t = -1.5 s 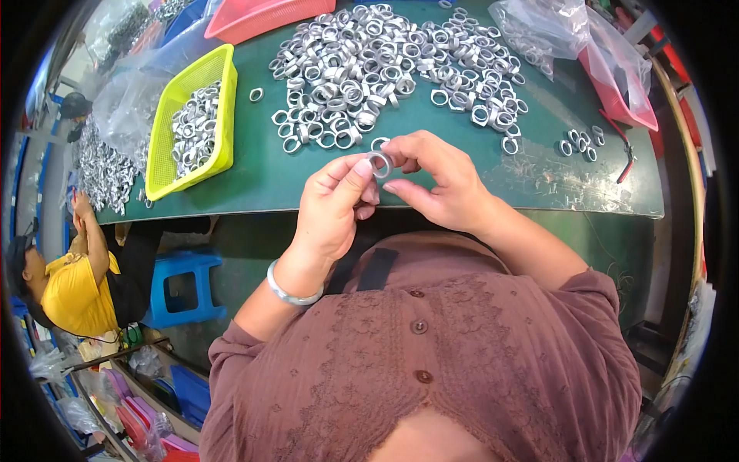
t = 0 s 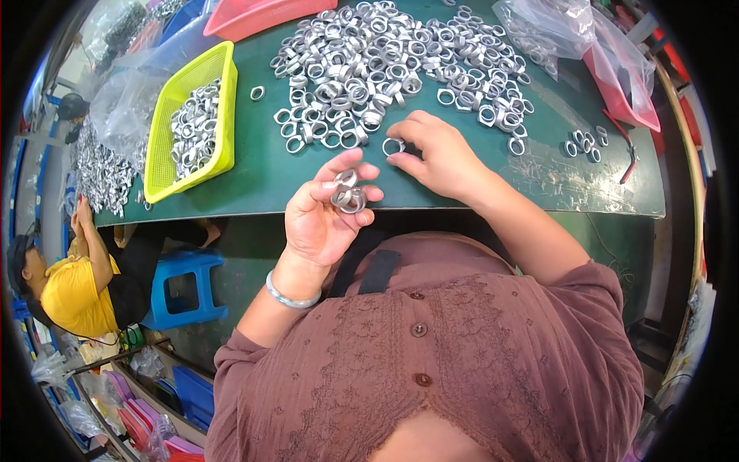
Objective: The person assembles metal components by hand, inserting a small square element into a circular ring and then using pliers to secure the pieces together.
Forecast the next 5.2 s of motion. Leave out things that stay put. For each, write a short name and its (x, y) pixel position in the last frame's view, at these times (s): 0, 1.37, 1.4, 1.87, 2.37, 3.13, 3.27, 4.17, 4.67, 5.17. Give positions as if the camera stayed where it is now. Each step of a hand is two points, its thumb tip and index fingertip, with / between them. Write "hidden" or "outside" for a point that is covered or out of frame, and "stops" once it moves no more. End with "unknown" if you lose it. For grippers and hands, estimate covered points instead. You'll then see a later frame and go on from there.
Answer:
handful of silver metal rings: (349, 198) (377, 202) (375, 200) (366, 191) (371, 205) (354, 197) (365, 197) (381, 183) (387, 198) (381, 196)
silver metal ring: (393, 147) (413, 168) (411, 168) (410, 172) (385, 183) hidden hidden hidden hidden hidden
silver metal ring: hidden hidden hidden hidden hidden (390, 132) (402, 132) (415, 168) (400, 170) (390, 165)
left hand: (327, 180)/(355, 157) (388, 169)/(394, 155) (386, 166)/(392, 154) (398, 179)/(404, 169) (369, 179)/(379, 177) (322, 168)/(356, 160) (340, 163)/(370, 164) (401, 172)/(407, 160) (389, 159)/(405, 160) (380, 160)/(396, 159)
right hand: (396, 158)/(394, 137) (415, 187)/(403, 154) (415, 187)/(403, 154) (415, 184)/(406, 150) (409, 192)/(401, 161) (399, 133)/(396, 136) (416, 126)/(408, 134) (428, 179)/(425, 158) (422, 183)/(419, 161) (420, 178)/(416, 158)

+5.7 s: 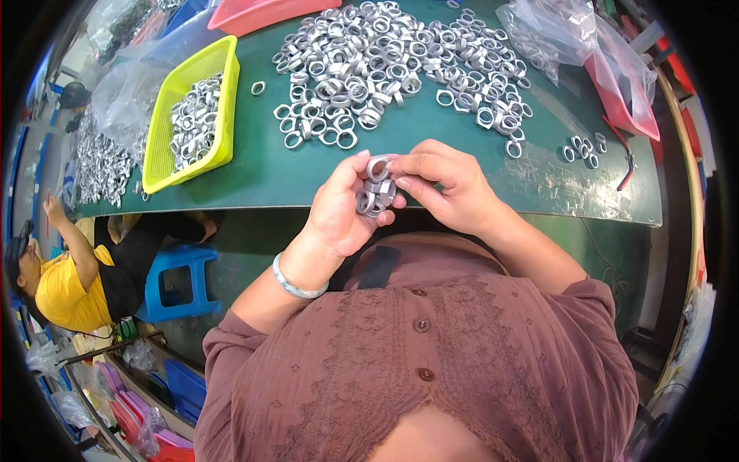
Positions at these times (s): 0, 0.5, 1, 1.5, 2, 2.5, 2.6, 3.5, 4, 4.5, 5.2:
handful of silver metal rings: (374, 195) (203, 107) hidden hidden hidden hidden hidden hidden hidden hidden hidden
silver metal ring: hidden (370, 120) (370, 119) (413, 128) (422, 146) (416, 147) (412, 147) (389, 151) (363, 170) (350, 188) (366, 175)
silver metal ring: hidden hidden hidden hidden (370, 120) (370, 120) (370, 120) (370, 120) (370, 120) (384, 141) (397, 157)
left hand: (365, 149)/(391, 164) (178, 80)/(202, 80) (226, 77)/(220, 65) (401, 153)/(401, 123) (426, 164)/(421, 145) (408, 161)/(411, 142) (402, 151)/(410, 139) (378, 148)/(397, 145) (348, 164)/(370, 157) (356, 161)/(363, 145) (396, 173)/(394, 155)
right hand: (405, 180)/(396, 165) (397, 132)/(391, 111) (381, 120)/(386, 116) (427, 123)/(419, 130) (434, 142)/(420, 144) (429, 154)/(421, 147) (427, 156)/(421, 149) (421, 150)/(413, 146) (391, 142)/(383, 128) (394, 140)/(390, 145) (411, 151)/(398, 150)

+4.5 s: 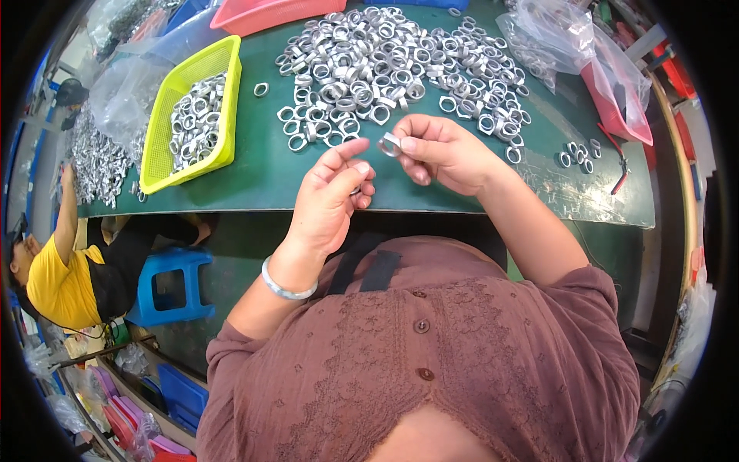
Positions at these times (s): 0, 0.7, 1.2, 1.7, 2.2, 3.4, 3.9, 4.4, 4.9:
silver metal ring: (356, 191) (373, 178) (365, 177) (374, 187) (367, 190) hidden hidden hidden hidden
silver metal ring: (390, 144) (403, 161) (402, 159) (392, 158) (384, 163) hidden hidden hidden hidden
silver metal ring: (352, 142) (352, 142) (352, 142) (352, 142) (352, 142) (381, 160) (392, 165) (397, 171) (398, 168)
left hand: (362, 164)/(368, 148) (402, 176)/(400, 158) (393, 164)/(394, 157) (376, 153)/(389, 160) (366, 158)/(380, 164) (367, 162)/(376, 162) (391, 168)/(396, 148) (388, 170)/(387, 131) (381, 166)/(398, 164)
right hand: (400, 144)/(396, 149) (416, 156)/(404, 154) (417, 158)/(406, 156) (416, 164)/(403, 158) (408, 166)/(397, 158) (390, 171)/(388, 151) (403, 176)/(405, 133) (401, 186)/(406, 125) (406, 181)/(407, 128)

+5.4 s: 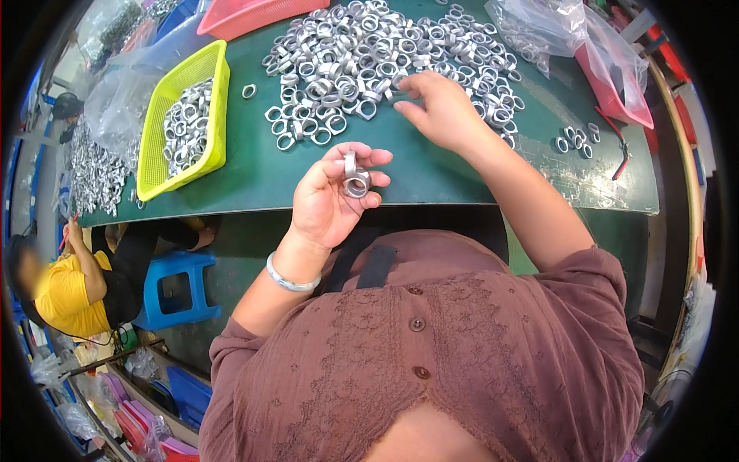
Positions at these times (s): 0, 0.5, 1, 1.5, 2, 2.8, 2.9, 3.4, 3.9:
silver metal ring: hidden (401, 101) (393, 150) (394, 150) (394, 156) (381, 151) (379, 152) (366, 159) (368, 151)
silver metal ring: hidden hidden (403, 101) (403, 101) (403, 101) (403, 101) (403, 101) (403, 105) (405, 140)
left hand: (339, 158)/(363, 149) (353, 148)/(370, 145) (396, 162)/(395, 158) (385, 163)/(389, 151) (381, 154)/(391, 163) (367, 152)/(387, 151) (368, 152)/(386, 150) (365, 151)/(380, 153) (366, 146)/(380, 147)
right hand: (400, 107)/(402, 88) (409, 117)/(403, 112) (409, 161)/(406, 148) (411, 160)/(404, 151) (412, 167)/(408, 158) (421, 151)/(419, 136) (420, 142)/(417, 124) (413, 113)/(408, 109) (410, 142)/(409, 138)

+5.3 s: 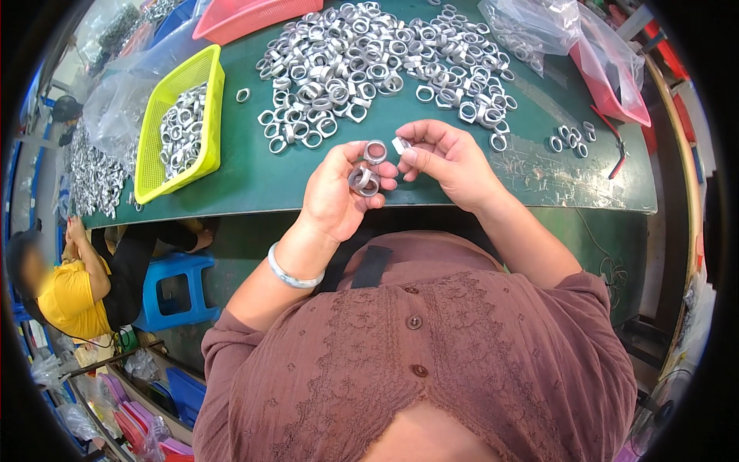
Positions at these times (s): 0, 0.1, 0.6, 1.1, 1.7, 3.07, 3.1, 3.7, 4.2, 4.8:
handful of silver metal rings: (364, 181) (364, 181) (374, 188) (373, 187) (366, 187) (362, 181) (362, 181) (364, 180) (357, 184) (338, 186)
silver metal ring: (401, 146) (400, 145) (400, 153) (390, 155) (372, 162) hidden hidden hidden hidden hidden
silver metal ring: hidden hidden hidden hidden hidden (383, 137) (383, 138) (382, 145) (370, 142) (348, 144)
left hand: (354, 141)/(377, 151) (354, 139)/(377, 150) (388, 151)/(391, 155) (381, 152)/(392, 152) (360, 146)/(388, 151) (369, 141)/(377, 148) (369, 141)/(377, 149) (362, 137)/(381, 158) (358, 140)/(375, 142) (329, 139)/(350, 134)
right hand: (406, 151)/(399, 137) (406, 151)/(399, 137) (402, 164)/(399, 142) (406, 166)/(401, 141) (395, 167)/(391, 150) (405, 135)/(391, 142) (404, 139)/(390, 144) (392, 159)/(388, 148) (394, 162)/(389, 136) (393, 164)/(387, 145)

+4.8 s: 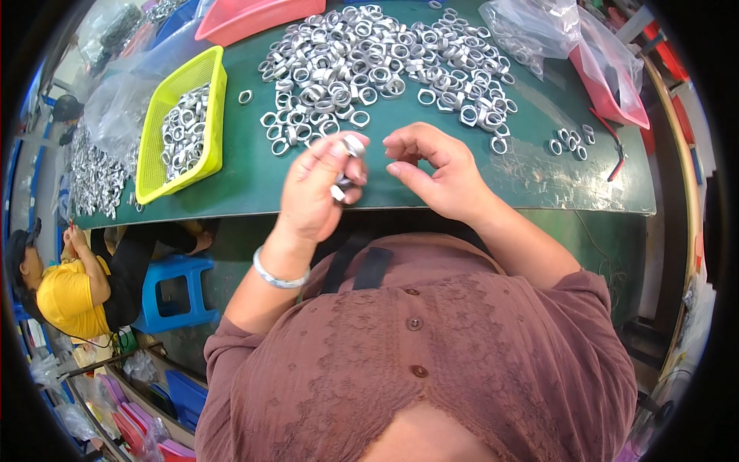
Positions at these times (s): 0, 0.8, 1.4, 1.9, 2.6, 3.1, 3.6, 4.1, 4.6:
silver metal ring: (360, 118) (367, 124) (372, 151) (359, 157) (318, 181) (326, 186) (335, 191) (313, 203) hidden
silver metal ring: (329, 128) (329, 128) (329, 128) (329, 128) (342, 129) (365, 152) (355, 158) (313, 190) hidden
silver metal ring: (314, 140) (314, 140) (314, 140) (314, 140) (314, 140) (314, 140) (314, 140) (314, 141) (333, 151)
left hand: (334, 140)/(355, 135) (267, 122)/(264, 105) (360, 146)/(370, 145) (345, 151)/(357, 155) (303, 167)/(321, 159) (345, 156)/(354, 142) (346, 153)/(356, 154) (305, 166)/(325, 170) (319, 167)/(327, 157)
right hand: (397, 166)/(391, 147) (379, 125)/(374, 120) (386, 134)/(382, 151) (381, 141)/(376, 151) (350, 136)/(346, 131) (378, 136)/(372, 149) (380, 139)/(373, 153) (339, 147)/(332, 137) (347, 145)/(350, 149)

